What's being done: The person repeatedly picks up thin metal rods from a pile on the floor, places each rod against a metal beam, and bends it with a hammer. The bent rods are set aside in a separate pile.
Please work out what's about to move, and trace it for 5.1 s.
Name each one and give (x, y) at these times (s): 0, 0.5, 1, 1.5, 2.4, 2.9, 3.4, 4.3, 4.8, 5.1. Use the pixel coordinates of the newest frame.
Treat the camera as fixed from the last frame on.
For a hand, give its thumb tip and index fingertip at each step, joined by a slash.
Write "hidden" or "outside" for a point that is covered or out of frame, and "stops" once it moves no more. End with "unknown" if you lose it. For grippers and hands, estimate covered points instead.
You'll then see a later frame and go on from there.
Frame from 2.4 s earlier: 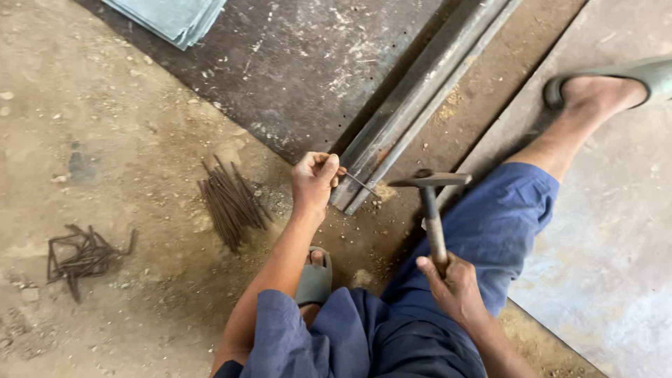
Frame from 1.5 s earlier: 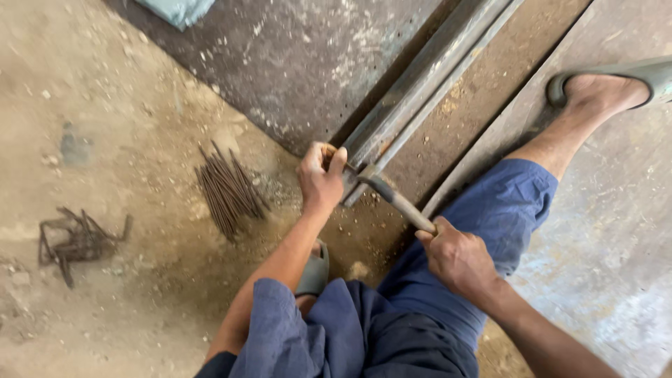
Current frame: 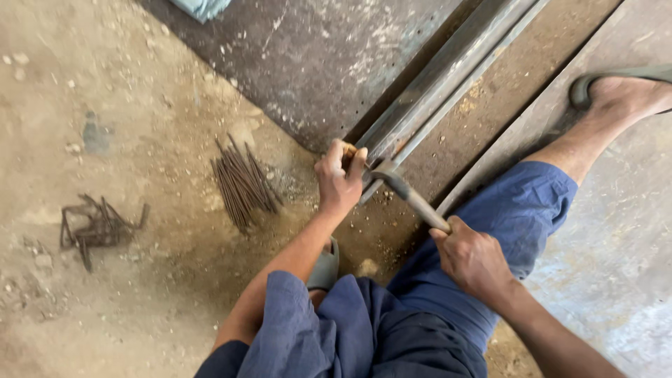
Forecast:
hammer with wooden handle: (412, 197) (426, 214) (417, 208) (415, 205) (457, 213) (431, 203) (417, 199) (422, 198) (437, 201) (454, 196)
thin rusty metal rod: (366, 168) (300, 149) hidden hidden hidden hidden hidden hidden hidden hidden
thin rusty metal rod: hidden hidden hidden hidden (372, 172) (376, 171) (368, 164) (371, 165) (374, 167) (357, 162)
left hand: (364, 149)/(353, 156) (275, 138)/(272, 150) (50, 240)/(39, 256) (226, 166)/(208, 164) (351, 148)/(348, 152) (356, 147)/(351, 153) (358, 147)/(351, 154) (363, 145)/(353, 152) (364, 146)/(356, 154) (342, 145)/(340, 156)
right hand: (440, 232)/(454, 245) (415, 234)/(419, 253) (405, 230)/(412, 243) (402, 231)/(411, 244) (438, 248)/(446, 270) (449, 239)/(453, 253) (445, 240)/(454, 249) (452, 240)/(456, 240) (452, 230)/(458, 237) (459, 230)/(455, 257)

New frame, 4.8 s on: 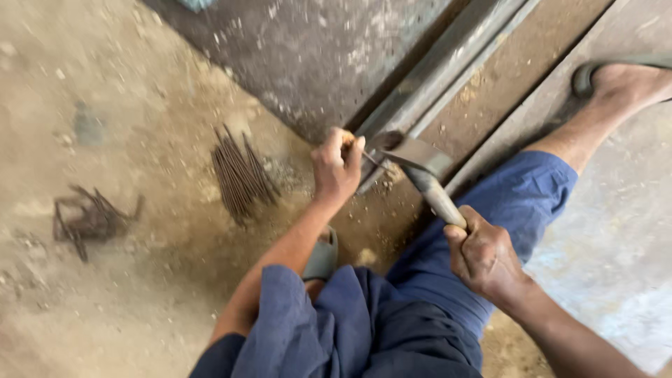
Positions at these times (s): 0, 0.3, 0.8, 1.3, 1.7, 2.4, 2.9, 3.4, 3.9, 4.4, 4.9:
hammer with wooden handle: (433, 190) (449, 185) (417, 203) (412, 205) (413, 205) (442, 212) (433, 191) (416, 187) (452, 207) (419, 174) (418, 183)
thin rusty metal rod: (370, 158) (353, 152) (213, 150) hidden hidden hidden hidden hidden hidden hidden hidden
left hand: (359, 136)/(352, 144) (337, 136)/(335, 146) (183, 148)/(187, 158) (159, 183)/(159, 186) (219, 151)/(213, 155) (352, 129)/(350, 136) (354, 129)/(348, 136) (357, 128)/(348, 138) (363, 128)/(349, 134) stops
right hand: (447, 219)/(453, 226) (454, 218)/(450, 246) (402, 222)/(410, 238) (398, 223)/(403, 236) (399, 223)/(405, 236) (424, 236)/(431, 258) (447, 227)/(446, 235) (444, 222)/(448, 226) (454, 223)/(462, 218) (442, 218)/(458, 232) (438, 222)/(448, 229)

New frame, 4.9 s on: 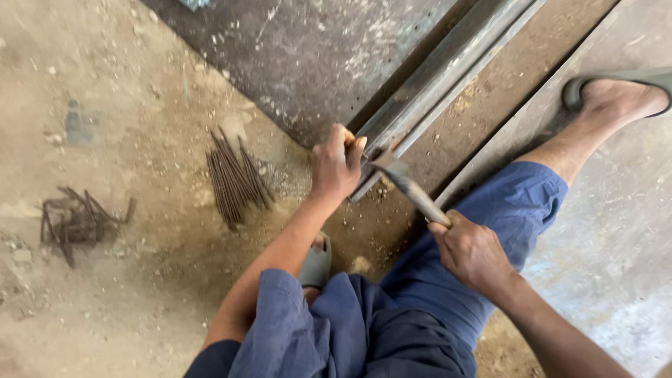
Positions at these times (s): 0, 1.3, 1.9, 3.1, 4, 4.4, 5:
hammer with wooden handle: (414, 192) (403, 204) (406, 209) (419, 205) (437, 198) (461, 232) (439, 213)
left hand: (364, 137)/(349, 141) (56, 222)/(50, 234) (221, 170)/(203, 173) (354, 148)/(352, 147) (355, 146)/(350, 149) (357, 146)/(350, 155) (361, 145)/(351, 153)
right hand: (433, 231)/(442, 238) (387, 222)/(393, 235) (390, 225)/(396, 238) (434, 240)/(433, 259) (450, 235)/(447, 240) (455, 237)/(464, 224) (444, 231)/(446, 231)

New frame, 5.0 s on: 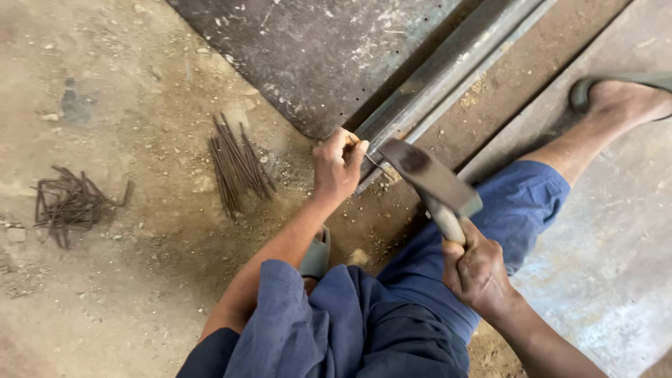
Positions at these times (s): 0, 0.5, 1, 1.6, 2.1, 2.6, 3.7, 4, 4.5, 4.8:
hammer with wooden handle: (441, 210) (421, 177) (415, 206) (407, 204) (410, 206) (447, 213) (453, 212) (440, 205) (415, 177) (407, 186)
thin rusty metal rod: (372, 161) (370, 159) (271, 133) hidden hidden hidden hidden hidden hidden hidden
left hand: (365, 138)/(355, 146) (363, 141)/(352, 147) (245, 124)/(246, 134) (158, 165)/(154, 167) (192, 146)/(188, 146) (356, 128)/(357, 135) (359, 127)/(347, 140) (360, 129)/(350, 139) stops
right hand: (446, 228)/(447, 228) (439, 220)/(441, 235) (400, 221)/(406, 239) (389, 221)/(393, 233) (394, 219)/(398, 235) (426, 239)/(434, 255) (453, 229)/(451, 225) (445, 229)/(447, 232) (433, 220)/(448, 226) (427, 230)/(443, 243)

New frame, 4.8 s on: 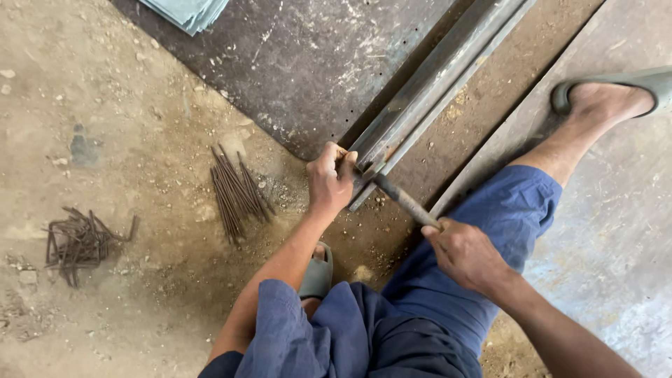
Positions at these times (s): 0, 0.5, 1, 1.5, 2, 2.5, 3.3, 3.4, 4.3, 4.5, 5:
hammer with wooden handle: (402, 200) (433, 219) (423, 193) (413, 223) (405, 222) (406, 216) (427, 218) (419, 215) (459, 236) (420, 196) (406, 198)
thin rusty metal rod: (358, 171) (365, 174) (353, 169) (262, 158) hidden hidden hidden hidden hidden hidden hidden
left hand: (355, 151)/(346, 160) (358, 152)/(348, 159) (341, 155)/(337, 166) (232, 150)/(238, 164) (88, 228)/(81, 233) (203, 180)/(197, 183) (350, 152)/(347, 155) (351, 150)/(344, 158) (353, 152)/(345, 160) (356, 152)/(344, 155) (360, 150)/(348, 156)
right hand: (426, 241)/(442, 252) (439, 237)/(442, 240) (434, 231)/(440, 256) (398, 238)/(405, 254) (390, 238)/(395, 250) (390, 235)/(396, 245) (430, 253)/(440, 269) (430, 247)/(438, 258) (453, 244)/(462, 234) (444, 238)/(450, 247) (428, 235)/(445, 245)

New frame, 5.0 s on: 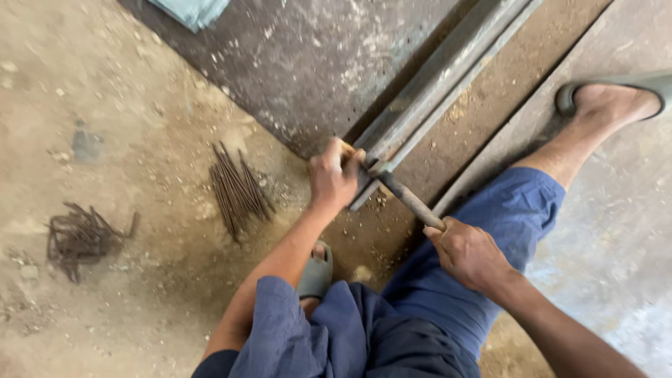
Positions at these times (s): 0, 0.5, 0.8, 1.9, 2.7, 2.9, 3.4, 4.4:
hammer with wooden handle: (408, 198) (422, 206) (458, 199) (414, 217) (447, 219) (424, 211) (413, 197) (419, 195)
thin rusty metal rod: (364, 166) (368, 170) (340, 163) hidden hidden hidden hidden hidden
left hand: (363, 149)/(350, 156) (363, 152)/(350, 158) (318, 152)/(314, 163) (219, 190)/(207, 192) (351, 150)/(346, 155) (354, 151)/(347, 157) (357, 149)/(344, 154) (364, 150)/(348, 152)
right hand: (429, 236)/(446, 247) (441, 233)/(449, 243) (447, 227)/(441, 254) (398, 231)/(402, 241) (425, 251)/(435, 265) (431, 248)/(438, 259) (432, 238)/(448, 255) (440, 231)/(446, 238)

